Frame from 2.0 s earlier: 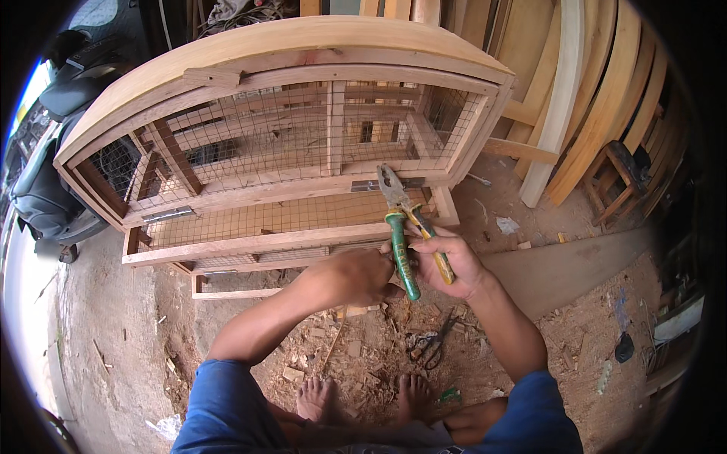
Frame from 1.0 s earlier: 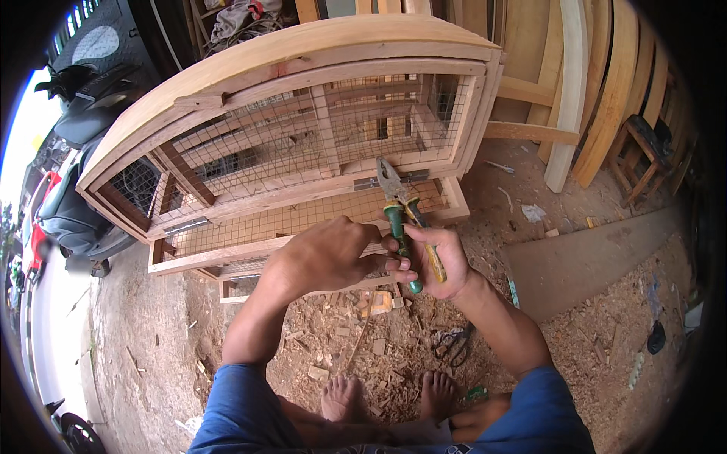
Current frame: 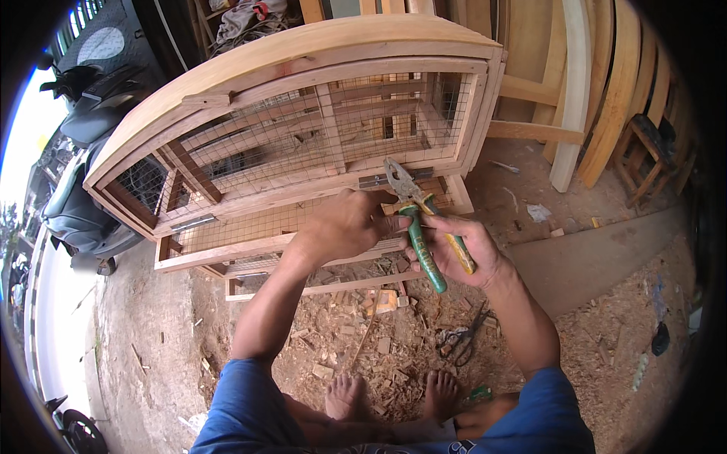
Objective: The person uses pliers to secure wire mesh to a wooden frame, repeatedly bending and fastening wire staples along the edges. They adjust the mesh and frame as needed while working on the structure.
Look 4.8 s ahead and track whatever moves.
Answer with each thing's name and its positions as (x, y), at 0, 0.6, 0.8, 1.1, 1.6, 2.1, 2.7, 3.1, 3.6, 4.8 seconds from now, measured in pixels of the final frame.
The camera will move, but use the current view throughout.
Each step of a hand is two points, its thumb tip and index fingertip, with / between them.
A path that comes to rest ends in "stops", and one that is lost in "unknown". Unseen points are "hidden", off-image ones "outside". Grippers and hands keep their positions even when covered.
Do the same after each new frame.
pliers with green and yellow handles: (417, 210) (433, 194) (433, 187) (436, 181) (440, 179) (440, 178) (442, 197) (448, 199) (404, 209) (399, 216)
left hand: (403, 223)/(394, 204) (429, 194)/(422, 205) (432, 186)/(427, 195) (439, 179)/(430, 186) (450, 181)/(432, 184) (450, 181)/(436, 185) (457, 196)/(445, 194) (458, 197)/(442, 203) (411, 191)/(389, 209) (403, 197)/(389, 213)
right hand: (434, 215)/(400, 219) (453, 180)/(420, 208) (459, 175)/(436, 195) (461, 229)/(474, 167) (477, 210)/(472, 165) (473, 199)/(475, 176) (481, 227)/(470, 187) (459, 243)/(449, 230) (424, 235)/(389, 237) (403, 248)/(378, 250)

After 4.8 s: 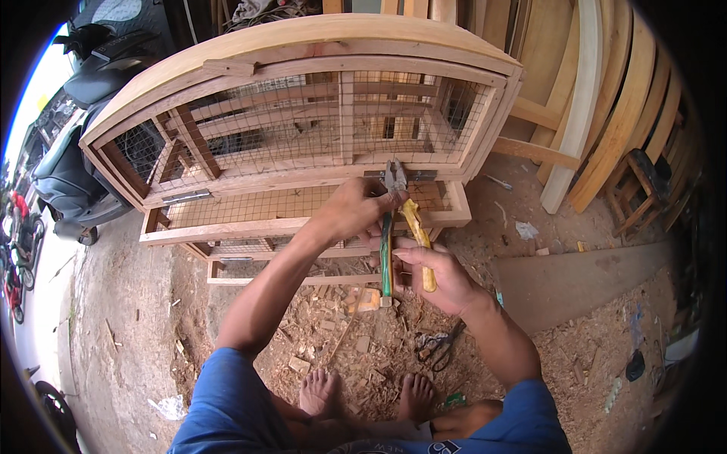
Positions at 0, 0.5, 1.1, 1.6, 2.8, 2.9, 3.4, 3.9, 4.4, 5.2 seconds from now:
pliers with green and yellow handles: (400, 210) (405, 197) (410, 205) (429, 193) (436, 191) (439, 189) (440, 203) (439, 210) (432, 205) (432, 205)
left hand: (407, 192)/(388, 207) (406, 178)/(398, 192) (415, 187)/(403, 197) (433, 180)/(419, 191) (440, 169)/(431, 188) (441, 166)/(432, 186) (446, 185)/(438, 200) (443, 193)/(424, 206) (436, 185)/(417, 202) (433, 186)/(418, 203)
right hand: (401, 242)/(374, 241) (403, 238)/(403, 238) (413, 241)/(411, 251) (435, 223)/(432, 236) (436, 206)/(442, 231) (437, 207)/(444, 229) (446, 233)/(444, 240) (456, 234)/(424, 234) (450, 227)/(413, 229) (446, 228)/(416, 232)

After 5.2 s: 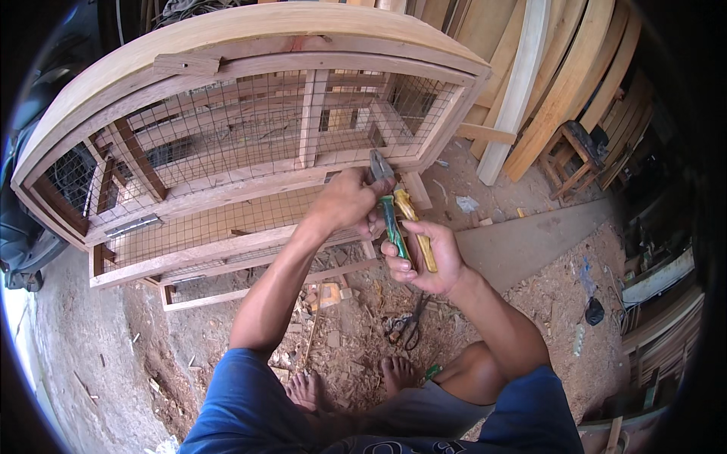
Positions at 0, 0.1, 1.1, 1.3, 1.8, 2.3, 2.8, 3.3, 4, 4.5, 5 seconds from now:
pliers with green and yellow handles: (394, 199) (394, 198) (390, 201) (407, 206) (406, 192) (405, 187) (406, 187) (407, 196) (424, 189) (424, 183) (424, 189)
left hand: (394, 180)/(377, 196) (394, 178)/(377, 195) (397, 181)/(375, 195) (409, 183)/(390, 200) (405, 168)/(396, 188) (399, 159)/(396, 185) (389, 154)/(396, 183) (405, 163)/(400, 188) (432, 162)/(417, 184) (424, 154)/(429, 184) (418, 155)/(430, 187)
right hand: (411, 219)/(382, 227) (412, 217)/(382, 224) (405, 224)/(373, 223) (419, 225)/(387, 228) (423, 225)/(399, 210) (420, 207)/(403, 209) (413, 203)/(401, 207) (410, 224)/(395, 217) (442, 200)/(423, 207) (446, 204)/(429, 198) (448, 217)/(437, 198)

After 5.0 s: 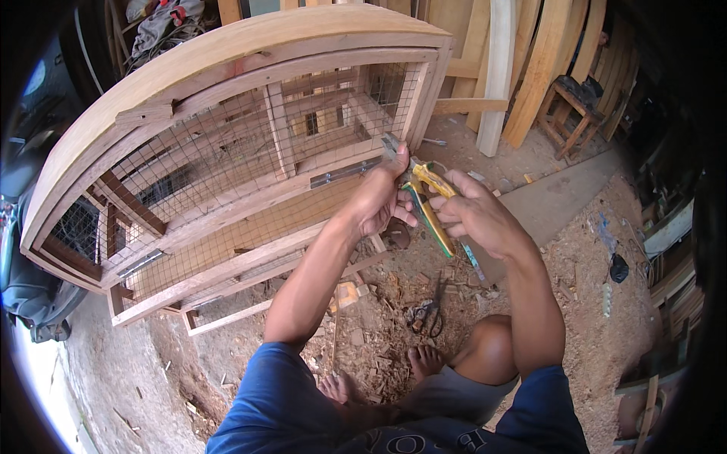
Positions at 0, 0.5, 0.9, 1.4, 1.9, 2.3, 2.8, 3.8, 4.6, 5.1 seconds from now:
pliers with green and yellow handles: (413, 179) (418, 180) (415, 180) (412, 179) (403, 180) (408, 184) (411, 185) (416, 174) (413, 173) (432, 177)
left hand: (400, 145)/(421, 176) (416, 162)/(414, 168) (413, 160)/(410, 164) (408, 159)/(406, 163) (421, 176)/(411, 168) (421, 192)/(421, 171) (427, 195)/(422, 170) (426, 173)/(422, 170) (431, 173)/(415, 166) (452, 177)/(432, 175)
right hand: (442, 204)/(429, 186) (451, 201)/(427, 193) (445, 201)/(418, 193) (405, 242)/(446, 182) (414, 233)/(439, 186) (415, 240)/(442, 184) (424, 246)/(442, 187) (440, 207)/(415, 200) (420, 217)/(419, 215) (446, 221)/(433, 215)

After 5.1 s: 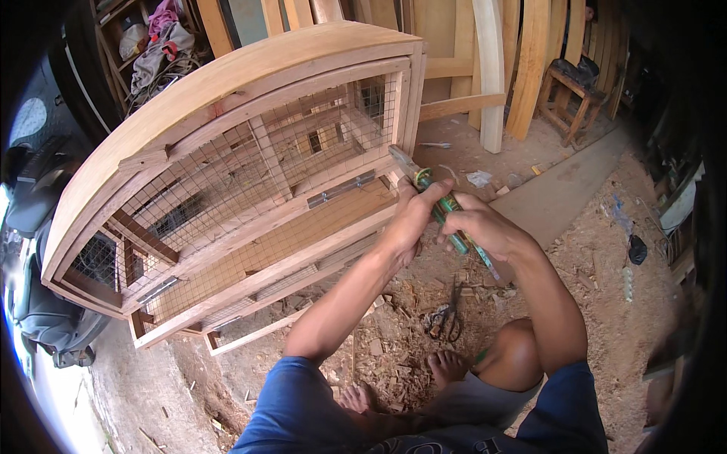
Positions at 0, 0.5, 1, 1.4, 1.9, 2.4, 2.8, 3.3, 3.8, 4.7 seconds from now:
pliers with green and yellow handles: (426, 184) (423, 179) (421, 181) (413, 178) (406, 179) (410, 179) (420, 194) (424, 191) (424, 196) (378, 215)
left hand: (445, 181)/(428, 181) (443, 180)/(428, 177) (440, 178)/(433, 179) (435, 176)/(430, 177) (418, 180)/(418, 178) (419, 180)/(417, 175) (428, 188)/(424, 189) (434, 186)/(424, 189) (430, 186)/(421, 189) (383, 194)/(377, 196)
right hand: (444, 226)/(432, 221) (445, 226)/(432, 196) (440, 220)/(437, 184) (434, 219)/(431, 197) (423, 223)/(424, 196) (425, 225)/(403, 200) (438, 239)/(416, 203) (443, 223)/(423, 204) (434, 235)/(424, 211) (405, 238)/(387, 229)

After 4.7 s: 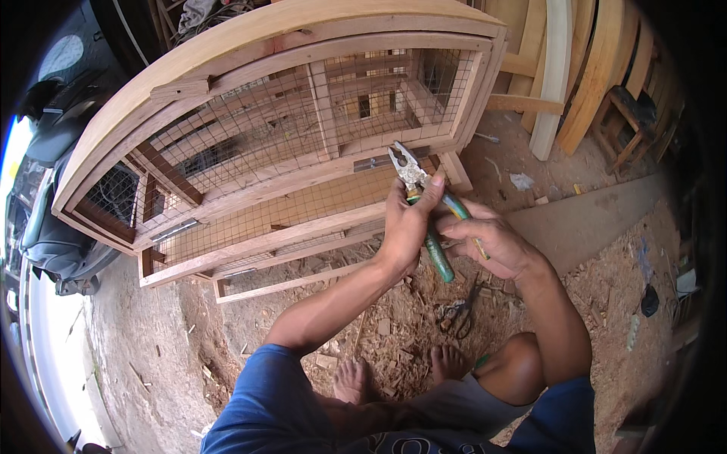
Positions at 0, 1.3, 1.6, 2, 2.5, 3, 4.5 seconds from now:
pliers with green and yellow handles: (425, 194) (441, 188) (439, 182) (438, 178) (436, 180) (433, 177) (454, 189)
left hand: (436, 174)/(426, 175) (443, 200)/(423, 186) (402, 208)/(395, 200) (404, 209)/(400, 198) (404, 209)/(399, 198) (407, 210)/(401, 200) (411, 216)/(406, 195)
right hand: (449, 225)/(431, 211) (451, 231)/(453, 171) (451, 222)/(453, 170) (448, 218)/(451, 164) (443, 220)/(451, 166) (439, 216)/(446, 162) (471, 228)/(462, 170)

